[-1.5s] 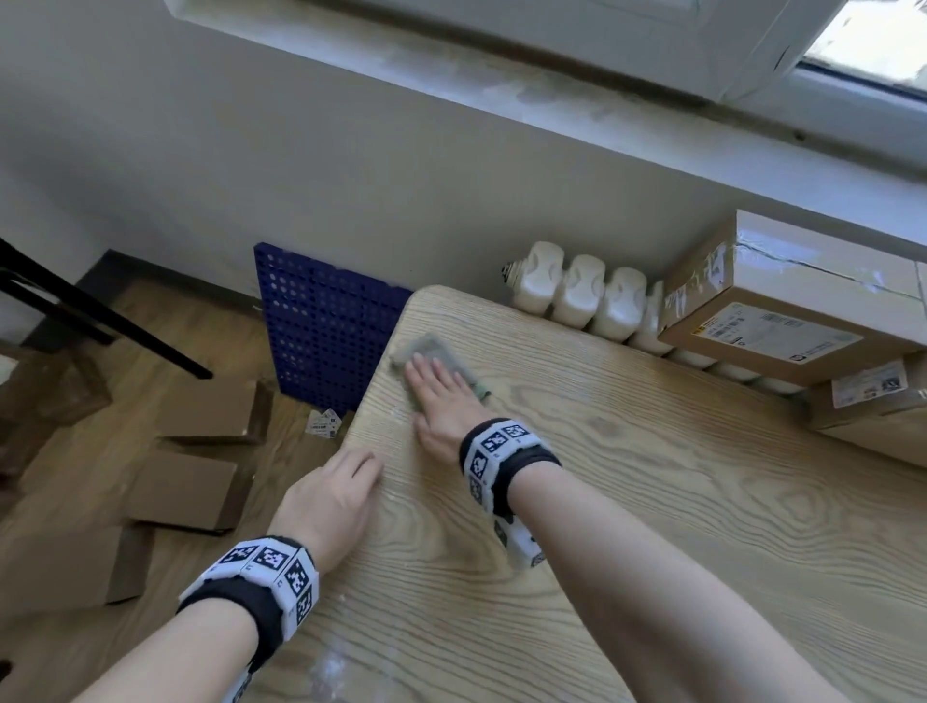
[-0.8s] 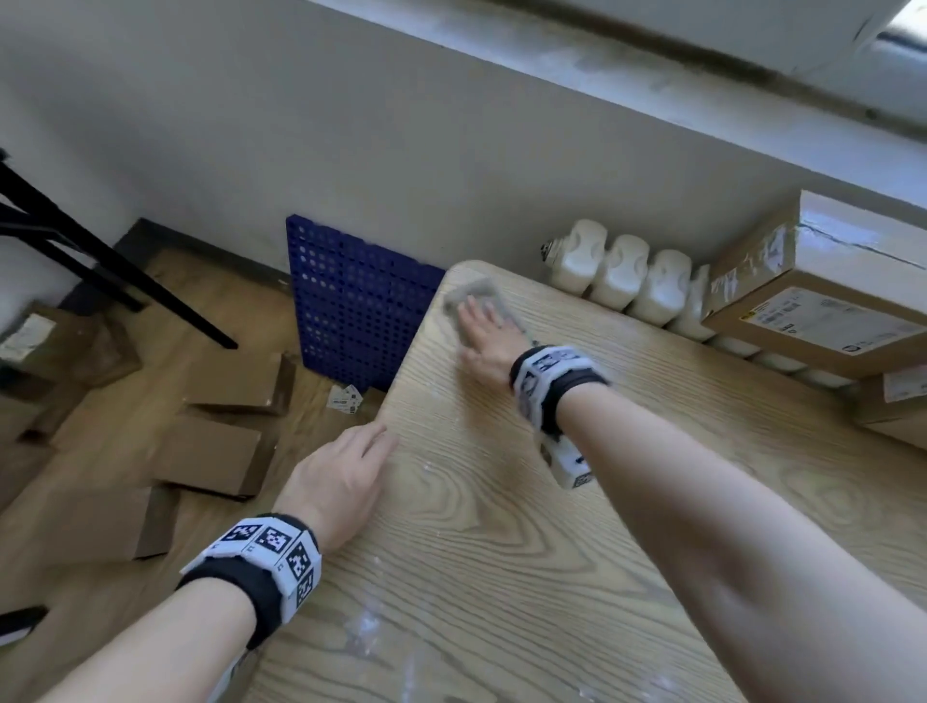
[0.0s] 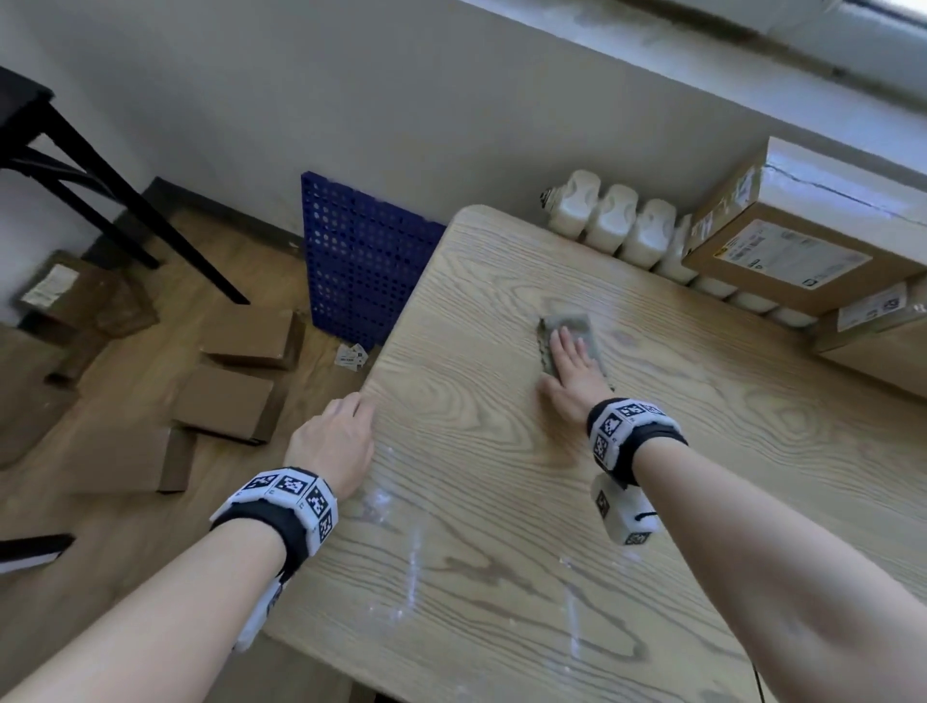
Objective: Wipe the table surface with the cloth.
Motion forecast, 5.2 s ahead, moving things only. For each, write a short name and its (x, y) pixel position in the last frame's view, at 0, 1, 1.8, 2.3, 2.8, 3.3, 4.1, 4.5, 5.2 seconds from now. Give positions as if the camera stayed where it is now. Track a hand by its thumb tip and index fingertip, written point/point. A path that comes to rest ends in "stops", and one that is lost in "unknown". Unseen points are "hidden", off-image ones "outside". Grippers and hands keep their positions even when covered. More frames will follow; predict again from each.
grey-green cloth: (569, 345) (541, 413) (499, 466) (287, 576) (493, 507) (363, 619) (461, 590) (605, 564) (657, 620)
left hand: (369, 428)/(372, 399) (344, 618)/(344, 585) (285, 631)/(292, 593) (242, 679)/(239, 662) (295, 642)/(297, 616) (298, 643)/(312, 607) (348, 682)/(340, 659) outside outside
right hand: (542, 376)/(553, 333) (520, 444)/(527, 398) (491, 512)/(494, 456) (301, 636)/(272, 578) (477, 550)/(486, 492) (351, 683)/(334, 613) (455, 641)/(446, 576) (584, 613)/(582, 547) (619, 653)/(638, 591)

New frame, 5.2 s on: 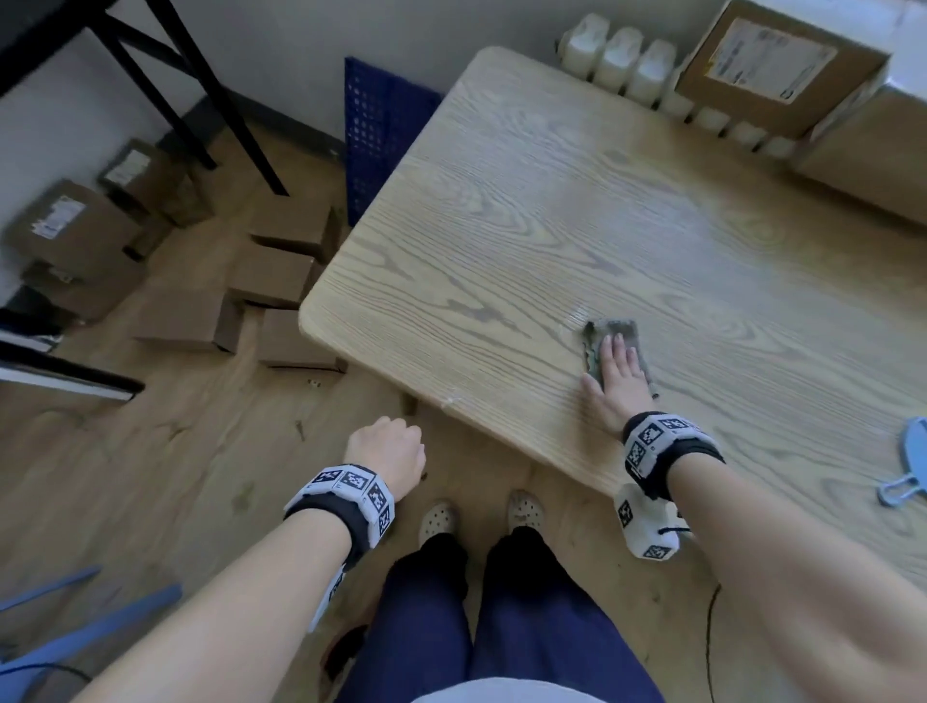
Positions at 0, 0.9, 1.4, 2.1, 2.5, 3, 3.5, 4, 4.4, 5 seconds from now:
grey-green cloth: (616, 352) (585, 394) (671, 385) (683, 279) (687, 267) (775, 247) (575, 174) (760, 172) (603, 113) (831, 241)
left hand: (423, 433)/(411, 438) (432, 411)/(422, 411) (462, 405)/(455, 401) (567, 353)/(548, 356) (596, 325)/(579, 329) (566, 281)/(553, 280) (536, 213)/(524, 217) (529, 213)/(529, 199) (547, 183)/(530, 195) (590, 245)/(592, 234)
right hand: (581, 374)/(604, 338) (549, 424)/(571, 378) (634, 409)/(661, 372) (662, 309)/(661, 274) (664, 303)/(661, 260) (741, 268)/(757, 243) (561, 204)/(557, 175) (720, 191)/(748, 176) (590, 142)/(588, 116) (776, 257)/(814, 238)

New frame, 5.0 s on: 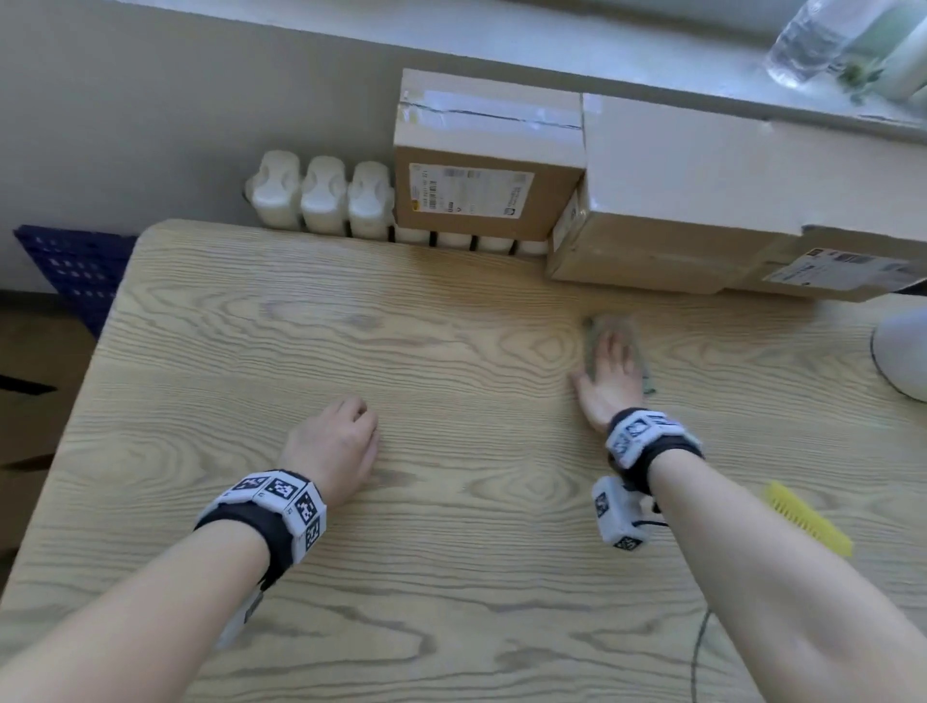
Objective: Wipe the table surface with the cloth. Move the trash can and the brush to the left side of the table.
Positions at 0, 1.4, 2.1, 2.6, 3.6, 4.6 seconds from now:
grey-green cloth: (616, 349) (655, 484) (582, 676) (724, 644) (802, 662) (802, 662)
blue hand brush with yellow bristles: (805, 523) (805, 523) (805, 523) (805, 523) (799, 591) (763, 590)
left hand: (365, 457)/(359, 449) (522, 628)/(520, 626) (515, 685)/(504, 677) outside (828, 660)/(810, 627) (821, 630)/(805, 608)
right hand: (574, 372)/(603, 334) (630, 516)/(617, 459) outside/(537, 662) (673, 670)/(673, 598) (868, 689)/(889, 593) (891, 630)/(892, 593)

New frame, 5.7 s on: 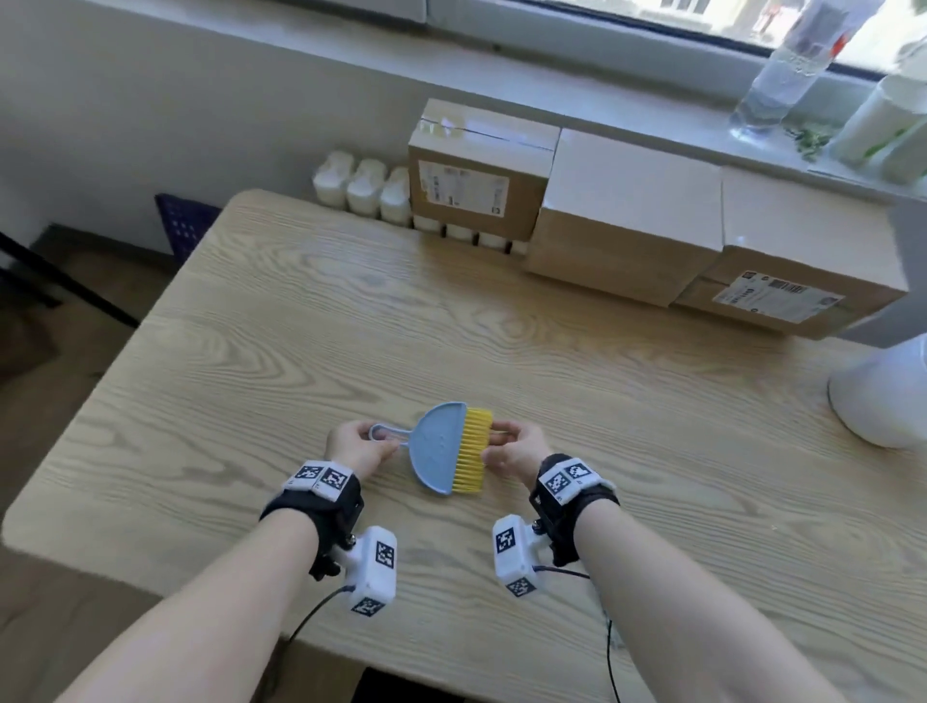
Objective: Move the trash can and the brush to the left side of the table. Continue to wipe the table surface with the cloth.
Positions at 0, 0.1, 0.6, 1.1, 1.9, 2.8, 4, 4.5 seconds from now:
grey-green cloth: (660, 608) (660, 608) (660, 608) (660, 608) (660, 608) (660, 608) (625, 593) (846, 675)
blue hand brush with yellow bristles: (442, 448) (439, 446) (437, 439) (413, 439) stops
small white trash can: (886, 394) (886, 394) (886, 394) (886, 394) (899, 389) (605, 366) (481, 367) (481, 367)
left hand: (396, 448)/(391, 441) (394, 446)/(387, 434) (475, 443)/(470, 421) (827, 408)/(806, 400) outside/(919, 359) (595, 390)/(580, 364) (584, 544)/(587, 518) (653, 598)/(658, 576)
right hand: (485, 464)/(483, 436) (482, 461)/(480, 433) (560, 445)/(559, 427) (926, 443)/(902, 426) outside (658, 430)/(666, 375) (620, 602)/(632, 549) (805, 671)/(841, 655)

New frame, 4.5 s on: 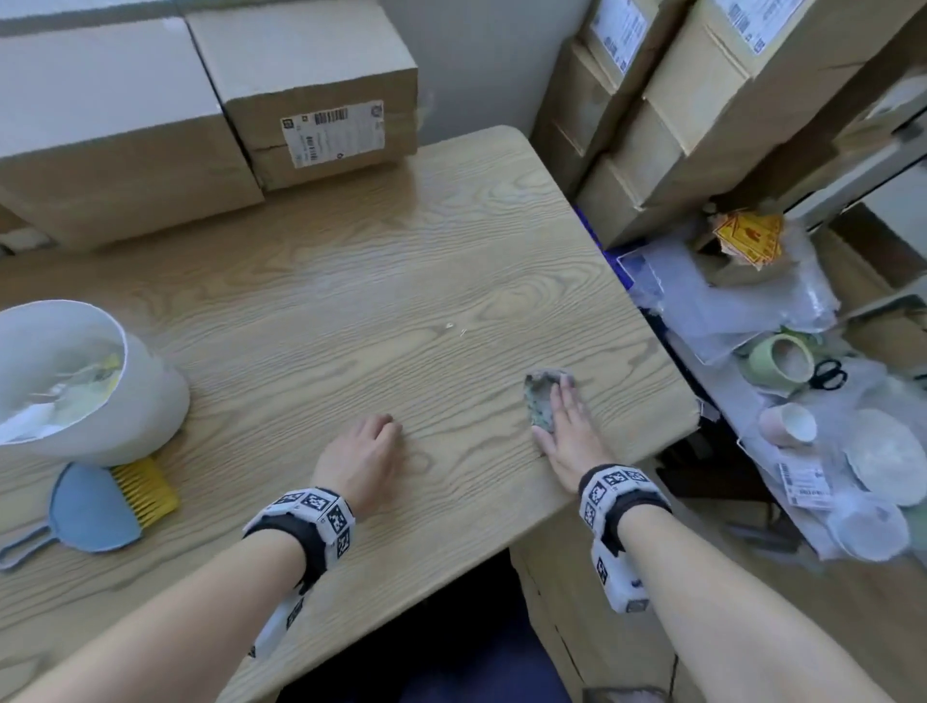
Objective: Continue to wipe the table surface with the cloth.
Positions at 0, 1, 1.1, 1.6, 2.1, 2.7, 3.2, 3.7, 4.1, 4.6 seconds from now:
grey-green cloth: (546, 400) (576, 411) (534, 421) (642, 344) (578, 300) (439, 317) (387, 357) (542, 244) (418, 263) (443, 210)
left hand: (395, 462)/(394, 441) (477, 417)/(484, 394) (478, 410)/(480, 388) (499, 399)/(494, 383) (433, 389)/(428, 371) (344, 433)/(348, 408) (348, 419)/(349, 394) (363, 383)/(364, 362) (359, 344)/(355, 320) (388, 298)/(386, 281)
right hand: (526, 419)/(554, 384) (539, 447)/(547, 399) (505, 465)/(500, 416) (600, 372)/(615, 332) (553, 330)/(560, 291) (435, 353)/(427, 310) (378, 408)/(364, 363) (521, 269)/(533, 237) (421, 297)/(402, 261) (434, 253)/(417, 221)

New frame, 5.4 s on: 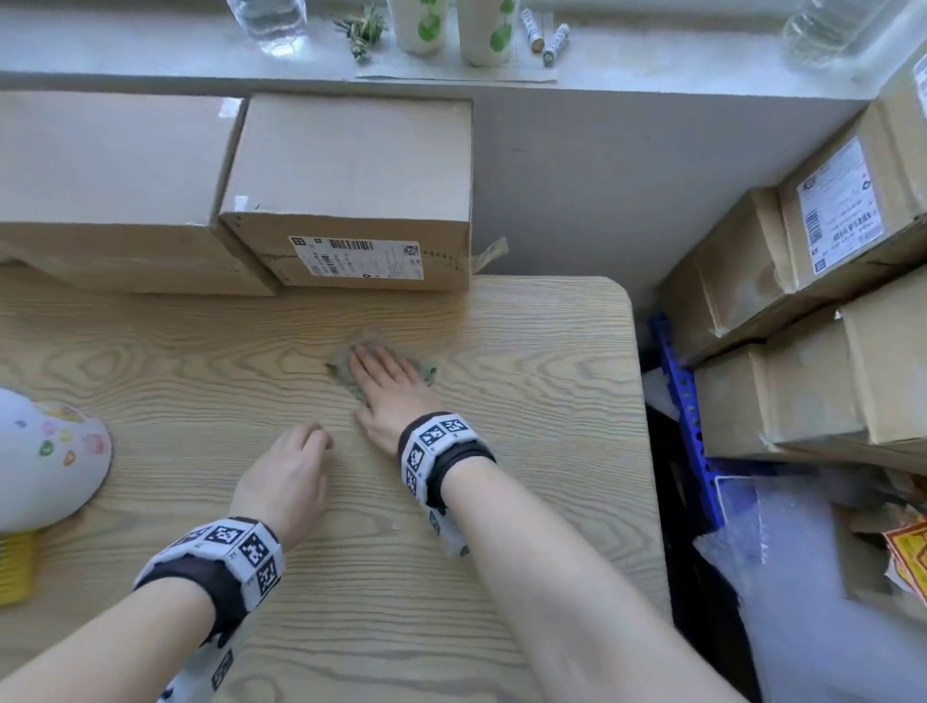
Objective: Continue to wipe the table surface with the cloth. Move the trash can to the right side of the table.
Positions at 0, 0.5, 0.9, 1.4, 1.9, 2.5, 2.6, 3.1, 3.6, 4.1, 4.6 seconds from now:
grey-green cloth: (374, 368) (547, 329) (220, 442) (477, 403) (145, 564) (192, 601) (127, 646) (417, 645) outside outside outside
small white trash can: (46, 458) (46, 458) (46, 458) (46, 458) (46, 458) (46, 458) (46, 458) (46, 458) (46, 458) (46, 458) (55, 435)
left hand: (311, 490)/(323, 460) (268, 510)/(280, 484) (153, 570)/(168, 538) (99, 597)/(125, 565) (24, 648)/(49, 610) (13, 679)/(46, 637) (13, 676)/(42, 635) (121, 696)/(154, 654) outside outside outside
right hand: (361, 404)/(356, 352) (507, 349)/(536, 312) (197, 491)/(198, 431) (436, 421)/(476, 386) (127, 627)/(124, 555) (146, 665)/(173, 584) outside/(101, 639) (373, 687)/(409, 615) outside/(212, 696) (52, 618)/(83, 543) outside/(1, 406)

